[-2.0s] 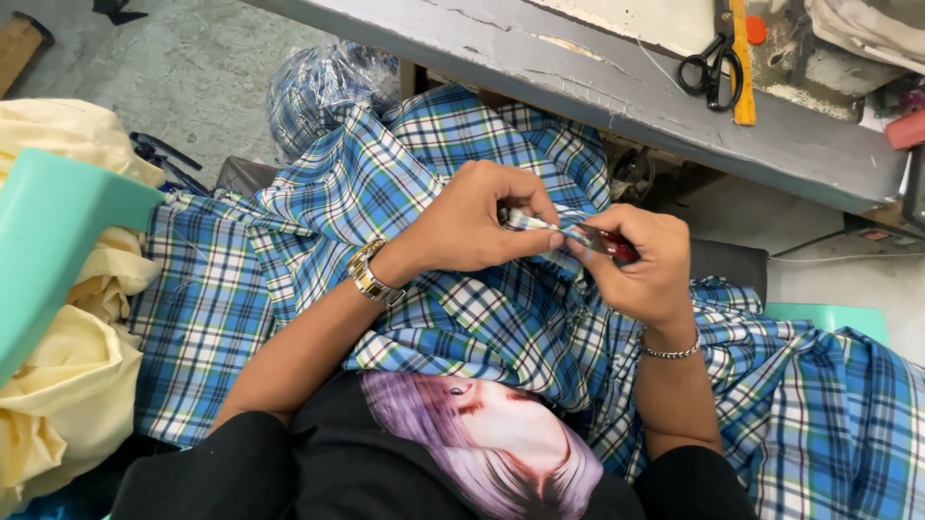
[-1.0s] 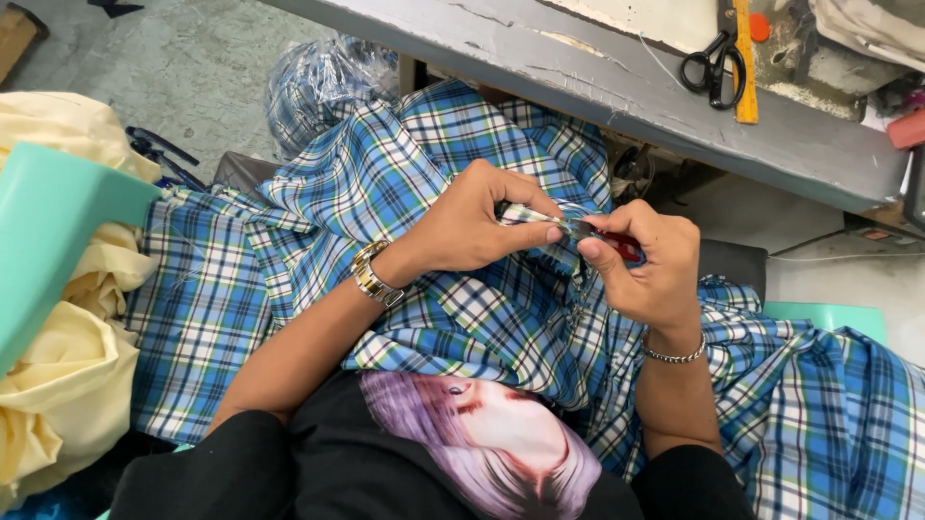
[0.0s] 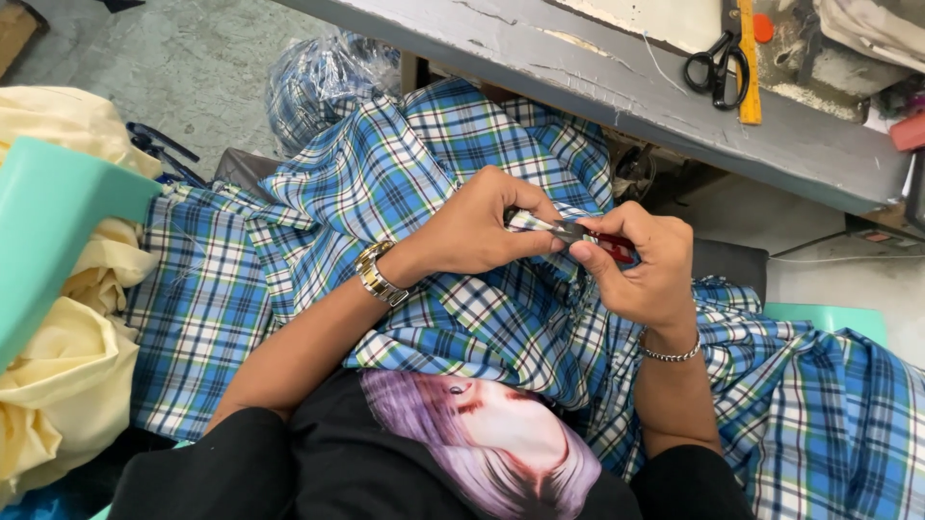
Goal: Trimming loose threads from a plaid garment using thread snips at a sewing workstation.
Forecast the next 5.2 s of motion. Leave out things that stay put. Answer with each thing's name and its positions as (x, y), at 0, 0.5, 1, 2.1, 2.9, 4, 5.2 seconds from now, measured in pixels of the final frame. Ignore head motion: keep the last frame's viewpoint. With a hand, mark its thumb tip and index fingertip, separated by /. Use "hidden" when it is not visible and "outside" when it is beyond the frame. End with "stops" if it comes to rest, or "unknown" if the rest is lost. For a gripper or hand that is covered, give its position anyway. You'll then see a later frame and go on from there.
red-handled thread snips: (596, 238) (594, 240) (596, 244) (596, 242) (594, 242) (590, 242) (701, 236)
blue plaid garment: (473, 283) (473, 283) (472, 285) (472, 284) (472, 284) (472, 283) (493, 269)
left hand: (565, 234)/(576, 233) (564, 236)/(574, 236) (566, 240)/(578, 235) (561, 238)/(569, 236) (559, 232)/(571, 229) (562, 237)/(571, 232) (462, 188)/(477, 194)
right hand: (572, 238)/(585, 227) (569, 240)/(581, 227) (572, 239)/(581, 231) (571, 241)/(583, 227) (571, 241)/(584, 231) (568, 241)/(580, 229) (684, 218)/(681, 207)

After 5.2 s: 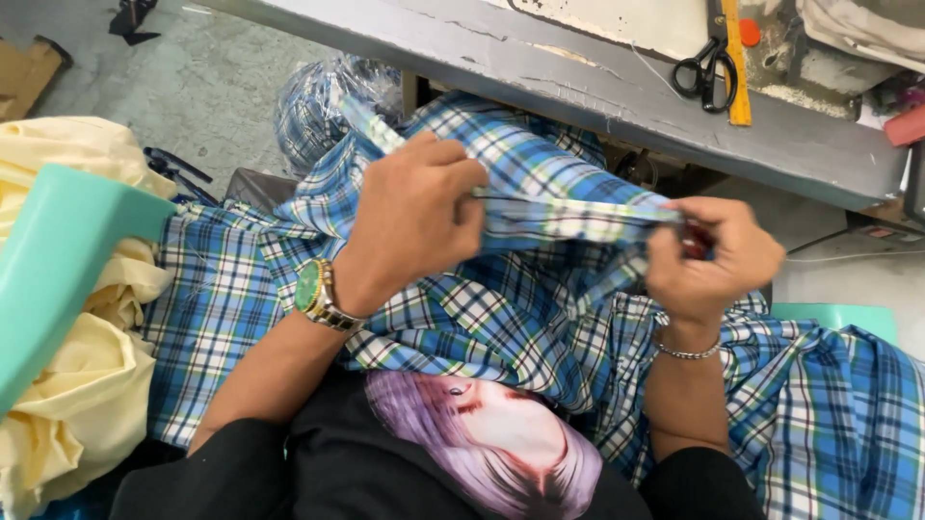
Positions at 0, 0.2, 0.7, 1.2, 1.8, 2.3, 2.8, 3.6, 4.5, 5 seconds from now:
red-handled thread snips: (691, 235) (731, 235) (718, 242) (626, 216) (631, 231) (632, 236) (658, 230) (662, 228) (629, 220) (608, 224)
left hand: (456, 197)/(471, 202) (415, 195)/(421, 203) (322, 159)/(337, 162) (392, 213)/(383, 194) (569, 190)/(565, 189) (529, 249)/(559, 218) (495, 198)/(531, 199) (536, 200)/(570, 178) (559, 198)/(570, 202) (570, 214)/(583, 215)
right hand: (674, 219)/(670, 208) (720, 218)/(707, 208) (688, 227)/(687, 238) (617, 206)/(626, 223) (631, 214)/(615, 222) (627, 215)/(621, 228) (659, 206)/(648, 222) (659, 206)/(648, 217) (616, 228)/(620, 217) (589, 234)/(601, 215)

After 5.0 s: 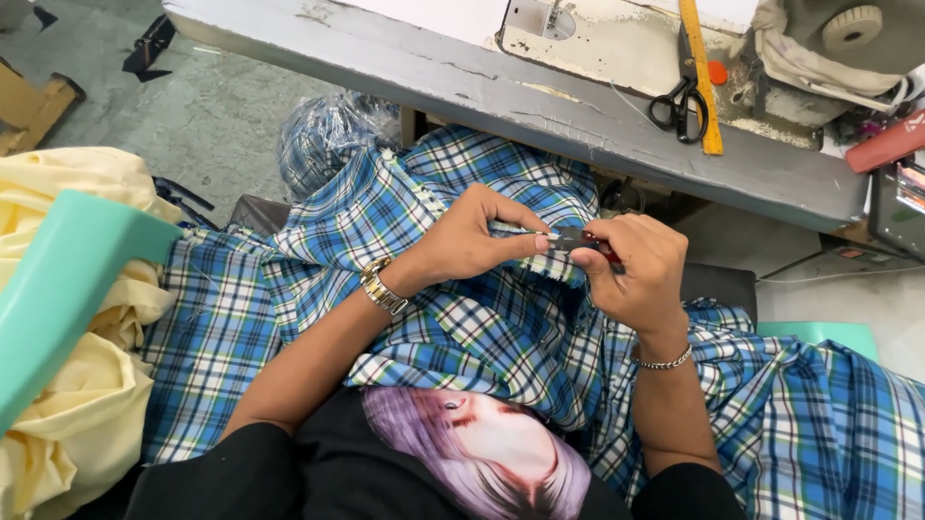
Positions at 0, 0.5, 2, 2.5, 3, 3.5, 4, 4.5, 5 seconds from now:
red-handled thread snips: (588, 244) (583, 251) (570, 255) (564, 254) stops
left hand: (552, 235)/(564, 236) (540, 244)/(552, 243) (527, 247)/(557, 240) (522, 249)/(554, 244) (513, 247)/(547, 240) (516, 243)/(552, 239) (512, 243)/(547, 240) stops
right hand: (571, 253)/(582, 236) (567, 250)/(577, 244) (549, 255)/(562, 249) stops

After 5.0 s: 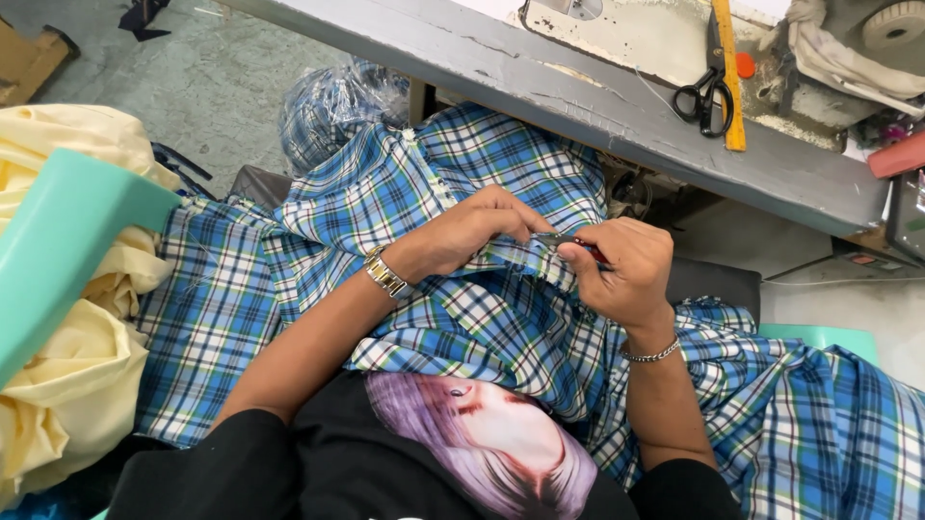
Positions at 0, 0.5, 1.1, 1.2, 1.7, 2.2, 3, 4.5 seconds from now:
red-handled thread snips: (578, 246) (577, 248) (582, 249) (583, 248) (586, 259) (609, 251) (600, 221) (604, 223)
left hand: (526, 229)/(557, 230) (528, 230)/(560, 231) (535, 235)/(575, 238) (532, 235)/(573, 238) (535, 225)/(575, 220) (495, 204)/(502, 198) (284, 168)/(303, 180) (528, 222)/(534, 217)
right hand: (561, 247)/(572, 242) (559, 250)/(574, 244) (566, 256)/(584, 248) (567, 254)/(586, 249) (567, 250)/(576, 241) (603, 233)/(599, 249) (576, 216)/(592, 227) (554, 230)/(593, 214)

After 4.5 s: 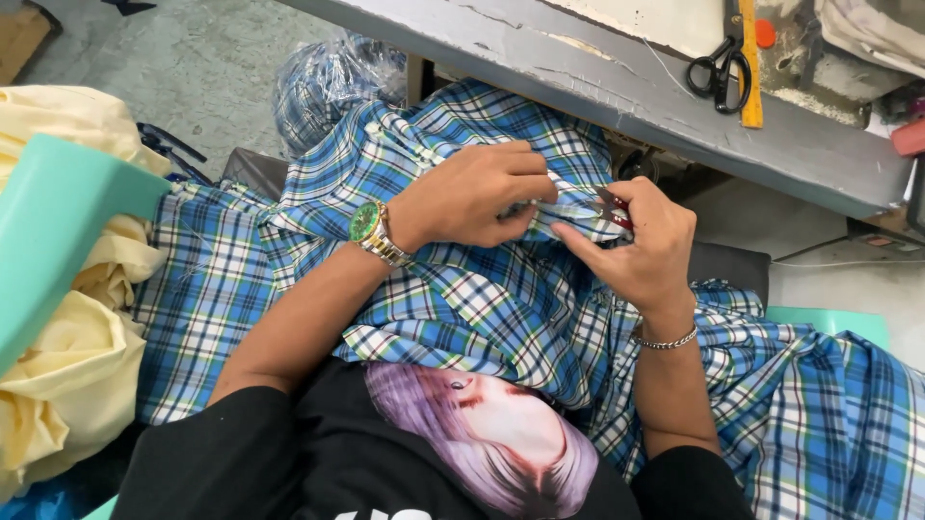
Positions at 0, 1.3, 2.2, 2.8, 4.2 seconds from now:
red-handled thread snips: (614, 209) (594, 207) (592, 208) (591, 211) (584, 216)
left hand: (532, 209)/(539, 204) (561, 209)/(580, 197) (557, 212)/(573, 202) (569, 215)/(578, 211) (568, 226)/(572, 228)
right hand: (561, 217)/(602, 200) (592, 225)/(596, 194) (584, 221)/(592, 201) (581, 222)/(593, 205) (572, 227)/(586, 212)

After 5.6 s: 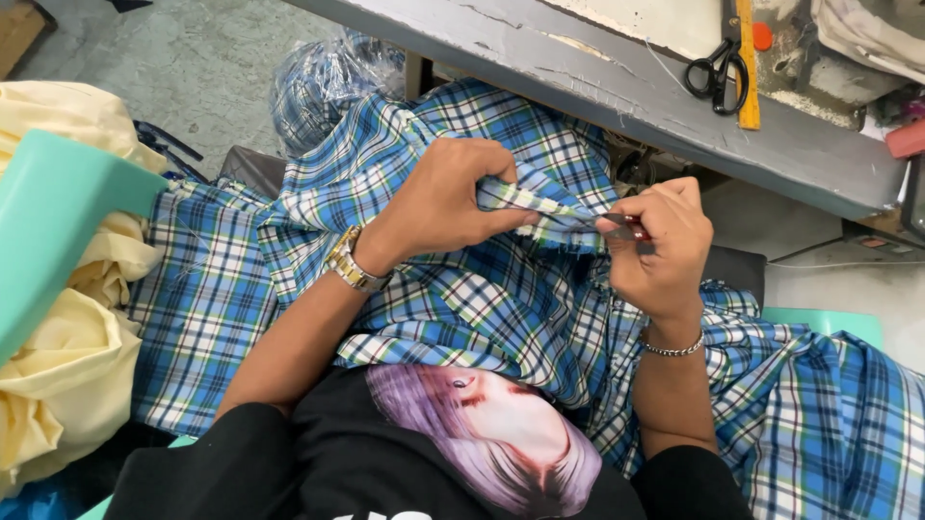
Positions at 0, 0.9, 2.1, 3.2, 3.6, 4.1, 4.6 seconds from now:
red-handled thread snips: (627, 228) (604, 216) (596, 218) (586, 227) stops
left hand: (531, 212)/(512, 199) (553, 207)/(565, 198) (559, 212)/(563, 208) (547, 230)/(559, 217) stops
right hand: (593, 216)/(605, 223) (587, 230)/(604, 201) (578, 223)/(595, 204) (566, 232)/(582, 215) stops

